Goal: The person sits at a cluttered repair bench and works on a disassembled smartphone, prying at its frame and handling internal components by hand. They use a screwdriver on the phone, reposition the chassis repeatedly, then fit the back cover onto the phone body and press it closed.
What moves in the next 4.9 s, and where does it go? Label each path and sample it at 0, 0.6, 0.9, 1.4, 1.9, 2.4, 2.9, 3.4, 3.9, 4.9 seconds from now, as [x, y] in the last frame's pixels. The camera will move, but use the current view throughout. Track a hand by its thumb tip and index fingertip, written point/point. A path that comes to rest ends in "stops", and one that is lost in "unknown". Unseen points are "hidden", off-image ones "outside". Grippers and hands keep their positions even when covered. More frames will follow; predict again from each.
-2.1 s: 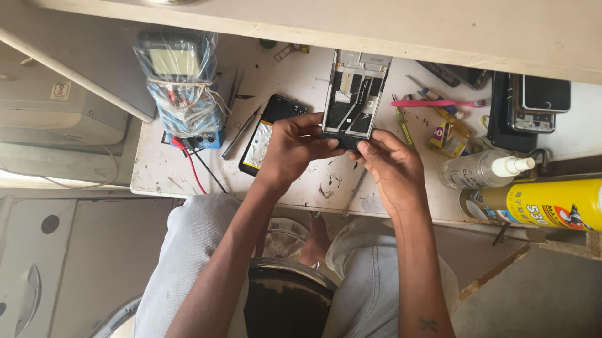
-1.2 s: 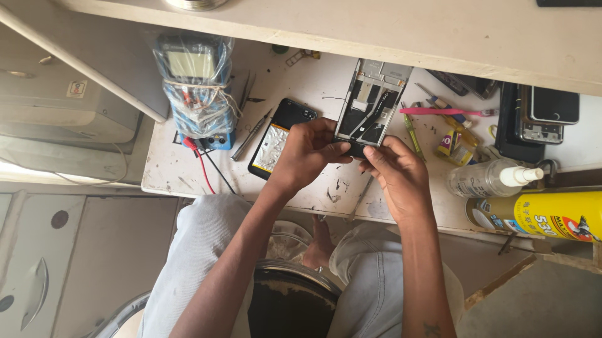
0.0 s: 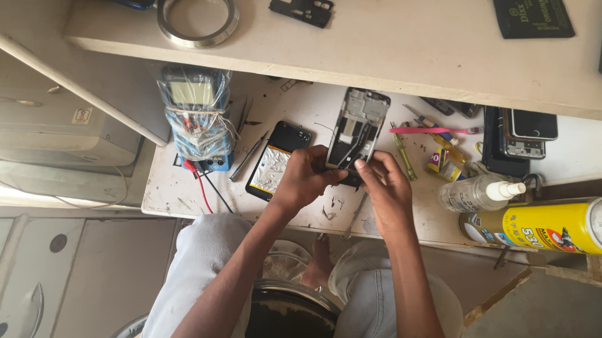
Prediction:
open smartphone chassis: [357, 135] [362, 136] [363, 137] [347, 136] [345, 126] [322, 123] [283, 109] [295, 115] [293, 110] [339, 137]
silver and yellow phone battery: [269, 171] [269, 171] [269, 171] [269, 171] [269, 171] [269, 171] [269, 171] [279, 173] [274, 169] [386, 164]
left hand: [345, 174]/[332, 176] [345, 173]/[331, 170] [347, 174]/[330, 172] [343, 174]/[337, 157] [339, 172]/[343, 161] [319, 155]/[323, 147] [278, 128]/[283, 132] [290, 133]/[294, 137] [285, 127]/[293, 124] [340, 174]/[342, 155]
right hand: [361, 166]/[363, 159] [364, 166]/[369, 160] [368, 164]/[371, 163] [360, 163]/[357, 163] [353, 176]/[351, 168] [403, 166]/[400, 165] [319, 174]/[324, 168] [279, 192]/[291, 154] [293, 170]/[303, 160] [395, 168]/[383, 148]

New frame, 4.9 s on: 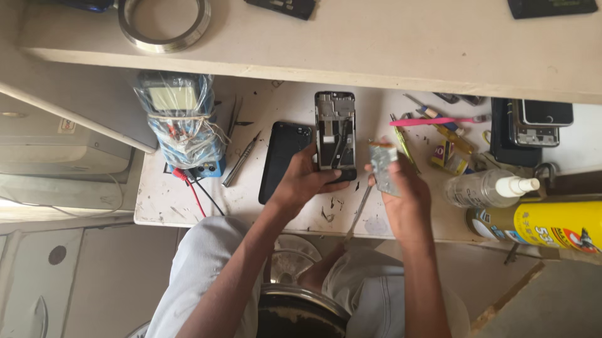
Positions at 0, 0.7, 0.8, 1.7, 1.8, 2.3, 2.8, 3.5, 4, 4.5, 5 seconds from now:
open smartphone chassis: [336, 134] [347, 135] [352, 135] [368, 160] [371, 161] [357, 142] [320, 121] [326, 121] [341, 124] [352, 134] [354, 136]
silver and yellow phone battery: [384, 169] [352, 178] [352, 180] [409, 168] [413, 173] [423, 170] [408, 169] [341, 181] [350, 177] [355, 172] [361, 169]
left hand: [339, 173]/[339, 152] [339, 178]/[345, 158] [343, 181]/[349, 157] [343, 186]/[346, 178] [342, 189]/[348, 180] [341, 180]/[348, 164] [321, 156]/[320, 138] [324, 158]/[323, 145] [336, 169]/[341, 146] [342, 183]/[348, 155] [347, 185]/[354, 163]
right hand: [395, 166]/[383, 145] [340, 184]/[340, 156] [342, 180]/[344, 152] [389, 160]/[392, 149] [391, 158]/[398, 158] [403, 156]/[411, 163] [391, 157]/[400, 165] [346, 185]/[342, 156] [334, 179]/[349, 159] [343, 189]/[357, 151] [336, 200]/[356, 158]

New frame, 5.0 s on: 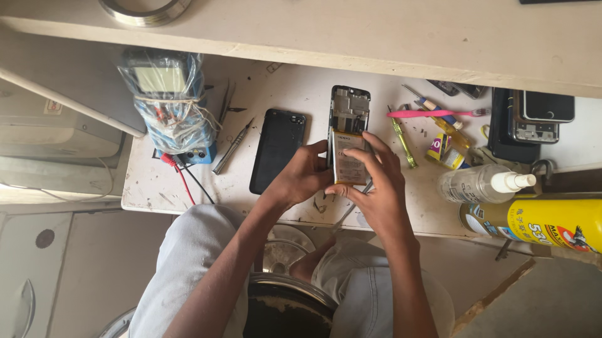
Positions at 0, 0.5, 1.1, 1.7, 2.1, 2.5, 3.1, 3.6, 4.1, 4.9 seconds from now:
open smartphone chassis: [349, 126] [354, 135] [357, 153] [355, 137] [361, 141] [367, 154] [360, 143] [350, 129] [362, 144] [361, 145]
silver and yellow phone battery: [350, 159] [354, 154] [354, 160] [353, 145] [358, 151] [361, 165] [356, 154] [348, 139] [359, 154] [358, 156]
left hand: [340, 176]/[348, 154] [344, 179]/[353, 158] [351, 189]/[359, 172] [342, 170]/[353, 155] [347, 176]/[357, 158] [348, 187]/[360, 168] [345, 176]/[354, 160] [341, 164]/[350, 148] [348, 178]/[359, 160] [348, 180]/[358, 162]
right hand: [328, 190]/[349, 148] [340, 187]/[351, 147] [358, 169]/[358, 148] [370, 163]/[374, 140] [370, 166]/[374, 152] [385, 156]/[385, 152] [405, 154]/[405, 140] [377, 159]/[372, 151] [386, 160]/[389, 144] [385, 159]/[390, 146]

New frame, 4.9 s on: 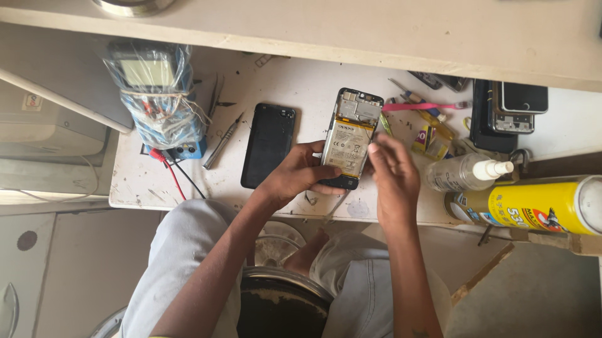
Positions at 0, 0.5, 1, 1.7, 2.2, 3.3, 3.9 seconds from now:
open smartphone chassis: [351, 138] [342, 141] [338, 141] [333, 138] [326, 131] [332, 135] [333, 135]
silver and yellow phone battery: [348, 148] [339, 151] [335, 151] [331, 147] [325, 140] [330, 144] [332, 145]
left hand: [339, 172]/[348, 154] [335, 162]/[335, 139] [341, 173]/[350, 155] [337, 169]/[349, 154] [332, 161]/[343, 147] [334, 168]/[344, 152] [334, 169]/[345, 154]
right hand: [374, 151]/[378, 139] [360, 157]/[361, 146] [359, 155]/[359, 144] [362, 152]/[358, 141] [349, 170]/[352, 138] [353, 156]/[353, 143] [352, 155]/[352, 144]

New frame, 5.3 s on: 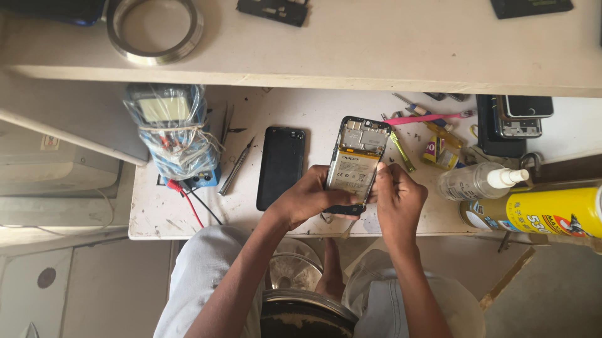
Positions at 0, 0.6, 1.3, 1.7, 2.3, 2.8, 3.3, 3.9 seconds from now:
open smartphone chassis: [357, 165] [357, 169] [345, 157] [345, 161] [347, 164] [349, 166] [272, 127] [260, 127]
silver and yellow phone battery: [353, 176] [353, 179] [342, 168] [341, 171] [345, 174] [346, 176] [274, 129] [262, 128]
left hand: [355, 201]/[366, 187] [354, 205]/[367, 191] [349, 183]/[356, 164] [345, 172]/[352, 167] [349, 178]/[356, 169] [350, 179]/[355, 165] [272, 128]/[282, 113] [260, 128]/[266, 111]
right hand: [381, 167]/[375, 184] [386, 163]/[373, 179] [364, 170]/[361, 172] [365, 169]/[362, 174] [374, 166]/[374, 163] [381, 163]/[375, 159] [323, 185]/[332, 176] [268, 211]/[293, 177]

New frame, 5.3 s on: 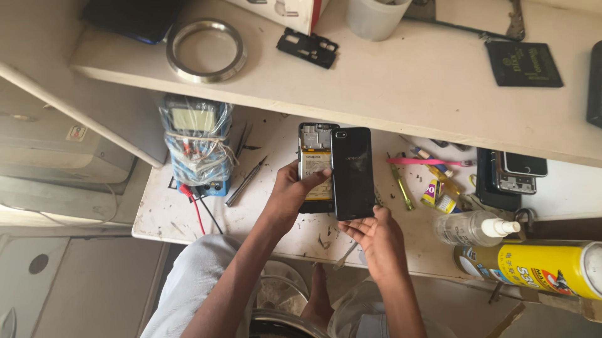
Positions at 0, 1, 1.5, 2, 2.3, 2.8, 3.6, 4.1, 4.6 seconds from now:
silver and yellow phone battery: [317, 175] [317, 196] hidden hidden hidden hidden hidden hidden hidden
black phone back cover: [353, 174] [346, 174] [341, 178] [341, 180] [359, 204] [361, 210] [362, 217] [355, 201] [350, 199]
left hand: [327, 172]/[330, 167] [328, 164]/[340, 173] [332, 170]/[343, 177] [334, 174]/[344, 179] [355, 200]/[362, 199] [357, 209]/[363, 210] [362, 219]/[358, 221] [351, 196]/[359, 195] [346, 193]/[355, 195]
right hand: [379, 205]/[361, 213] [360, 202]/[356, 190] [349, 205]/[350, 199] [348, 205]/[351, 196] [388, 197]/[384, 184] [405, 192]/[395, 196] [396, 191]/[393, 190] [386, 197]/[377, 185] [382, 195]/[375, 188]

